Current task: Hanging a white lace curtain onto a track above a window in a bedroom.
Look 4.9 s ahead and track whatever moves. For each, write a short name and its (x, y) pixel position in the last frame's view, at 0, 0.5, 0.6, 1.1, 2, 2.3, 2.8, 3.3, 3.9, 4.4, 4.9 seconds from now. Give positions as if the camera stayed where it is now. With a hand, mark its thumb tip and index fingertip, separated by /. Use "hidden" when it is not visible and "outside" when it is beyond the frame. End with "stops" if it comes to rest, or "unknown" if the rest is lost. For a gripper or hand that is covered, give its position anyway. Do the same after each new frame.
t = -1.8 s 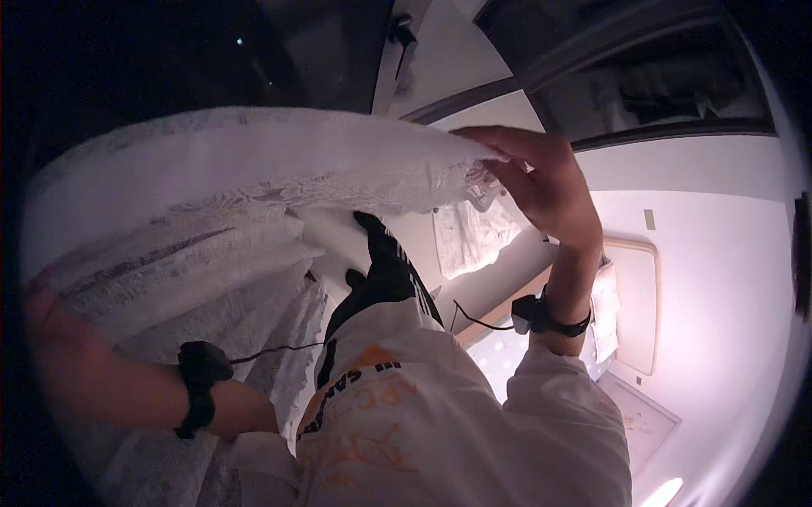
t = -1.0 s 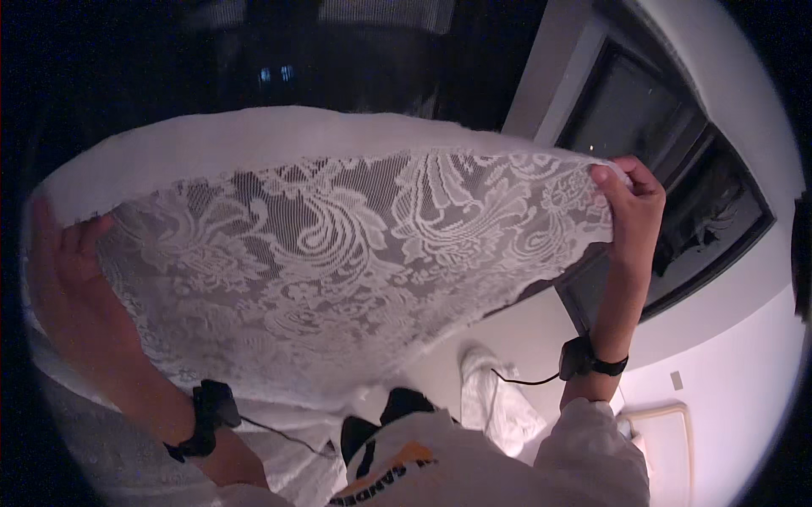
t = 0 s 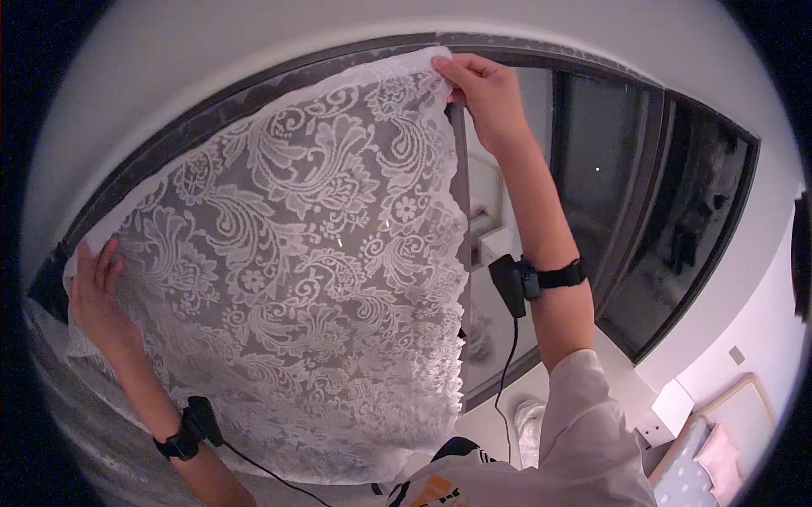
white lace curtain: (285, 292) (301, 263) (302, 262) (276, 266) (262, 306) (287, 252) (318, 214) (284, 224) (266, 229) (294, 233) (264, 240)
left hand: (82, 255)/(86, 240) (94, 231)/(99, 222) (92, 234)/(97, 224) (73, 224)/(82, 199) (308, 99)/(307, 66) (300, 45)/(314, 28) (310, 41)/(332, 18) (295, 25)/(304, 13) (282, 40)/(280, 30) (351, 29)/(345, 28) (268, 32)/(263, 30)
right hand: (434, 58)/(435, 69) (446, 57)/(457, 66) (446, 56)/(455, 66) (443, 33)/(445, 38) (392, 46)/(405, 32) (387, 46)/(400, 29) (374, 47)/(389, 33) (364, 63)/(367, 31) (360, 70)/(358, 35) (358, 70)/(355, 35) (358, 68)/(357, 27)

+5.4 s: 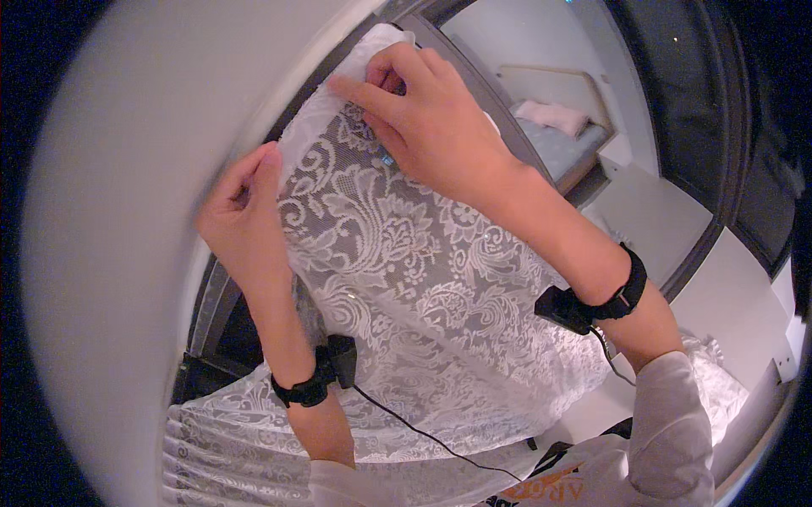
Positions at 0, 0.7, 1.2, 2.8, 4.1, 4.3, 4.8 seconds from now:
white lace curtain: (387, 311) (364, 350) (346, 388) (349, 373) (336, 364) (341, 353) (352, 353)
left hand: (272, 148)/(269, 143) (257, 192)/(247, 187) (247, 247)/(237, 242) (194, 305)/(198, 299) (234, 373)/(216, 360) (197, 333)/(192, 323) (212, 287)/(211, 279)
right hand: (382, 112)/(339, 84) (371, 160)/(312, 111) (362, 207)/(295, 170) (317, 219)/(272, 186) (286, 176)/(276, 169) (285, 169)/(276, 158) (304, 158)/(275, 136)

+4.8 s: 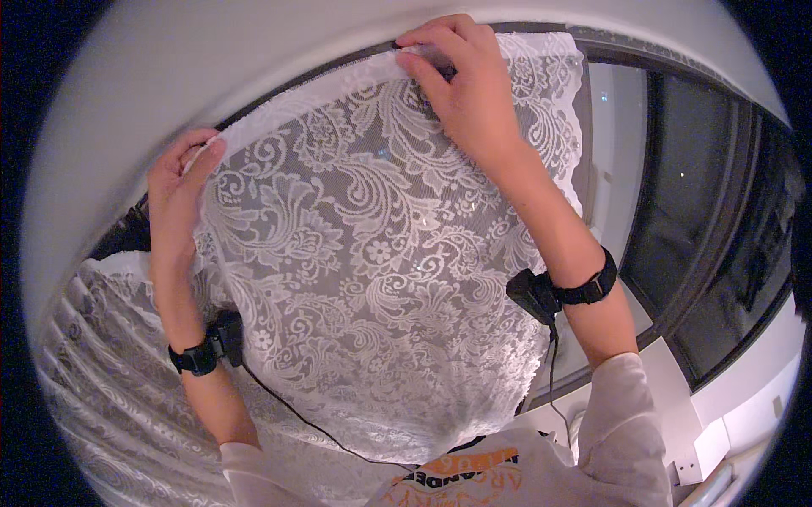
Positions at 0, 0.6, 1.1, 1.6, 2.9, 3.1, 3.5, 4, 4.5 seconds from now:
white lace curtain: (343, 279) (321, 306) (299, 332) (274, 354) (262, 379) (253, 379) (222, 376) (210, 353) (197, 344)
left hand: (217, 138)/(218, 132) (220, 139)/(218, 127) (188, 168)/(181, 159) (166, 189)/(160, 188) (145, 228)/(144, 222) (143, 230)/(145, 225) (89, 303)/(86, 285) (107, 306)/(95, 271) (129, 306)/(111, 265)
right hand: (420, 65)/(412, 32) (368, 124)/(344, 77) (280, 176)/(248, 131) (232, 200)/(202, 161) (182, 221)/(157, 191) (177, 221)/(154, 188) (146, 268)/(136, 247) (124, 243)/(135, 238) (122, 237)/(133, 238)

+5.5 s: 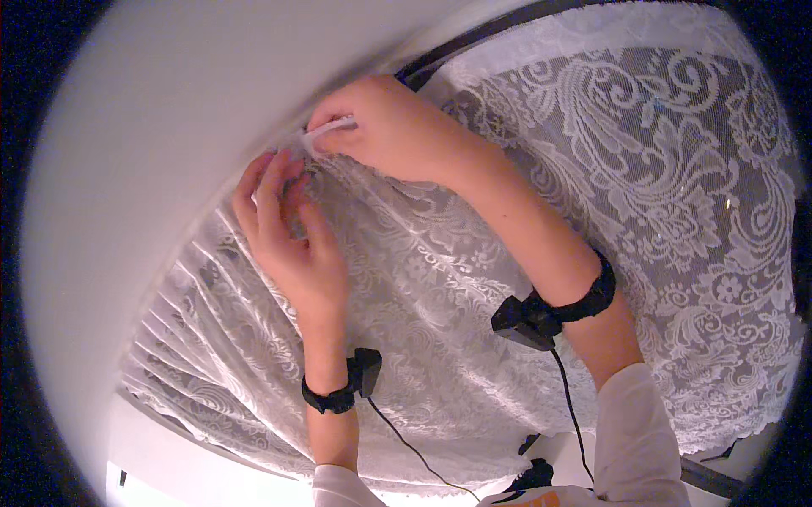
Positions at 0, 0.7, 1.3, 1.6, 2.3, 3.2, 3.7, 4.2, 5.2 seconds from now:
white lace curtain: (438, 279) (594, 196) (602, 188) (443, 268) (433, 269) (454, 267) (495, 278) (485, 270) (492, 273)
left hand: (297, 193)/(287, 151) (309, 175)/(302, 136) (308, 166)/(294, 134) (314, 150)/(309, 133) (307, 143)/(312, 131) (333, 145)/(339, 113) (386, 112)/(375, 86) (403, 97)/(386, 90) (379, 87)/(371, 78)
right hand: (322, 142)/(320, 129) (312, 129)/(310, 121) (316, 133)/(315, 121) (337, 143)/(331, 129) (341, 109)/(347, 102) (357, 103)/(353, 91) (489, 64)/(469, 40) (470, 80)/(457, 64) (445, 126)/(425, 91)

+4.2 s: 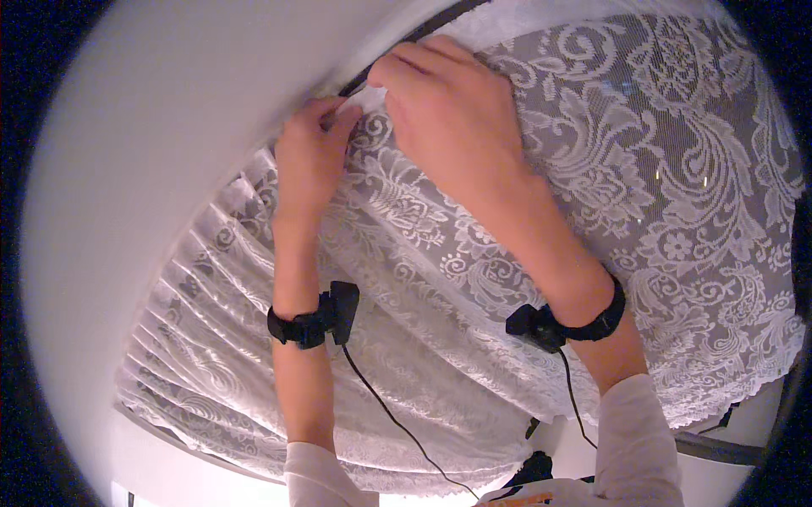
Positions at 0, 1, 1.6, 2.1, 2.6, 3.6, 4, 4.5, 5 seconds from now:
white lace curtain: (438, 260) (438, 268) (461, 282) (450, 277) (422, 261) (423, 270) (410, 274) (412, 278) (416, 281)
left hand: (353, 111)/(339, 106) (330, 105)/(323, 97) (348, 162)/(333, 121) (287, 186)/(265, 145) (300, 185)/(268, 142) (331, 182)/(299, 137) (337, 180)/(294, 135) (323, 173)/(296, 135) (358, 140)/(338, 100)
right hand: (401, 90)/(386, 78) (388, 133)/(368, 104) (383, 139)/(361, 96) (328, 123)/(327, 102) (311, 134)/(316, 123) (328, 123)/(324, 104) (326, 116)/(329, 98) (343, 104)/(340, 91) (350, 96)/(353, 83)

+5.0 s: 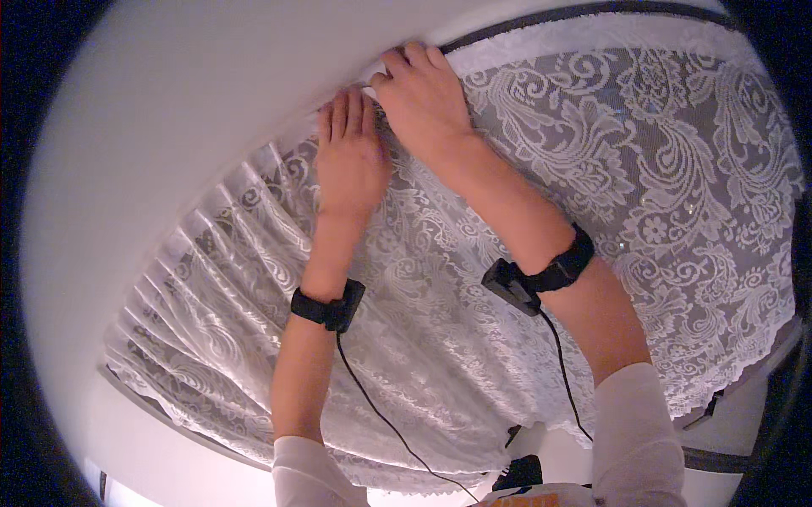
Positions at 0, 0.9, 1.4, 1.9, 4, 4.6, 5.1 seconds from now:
white lace curtain: (431, 253) (542, 395) stops
left hand: (379, 133)/(366, 94) (465, 209)/(446, 162) (641, 380)/(642, 375) (651, 435)/(650, 422) (685, 353)/(669, 354) (685, 381)/(675, 377) outside
right hand: (382, 92)/(384, 81) (528, 237)/(519, 208) unknown

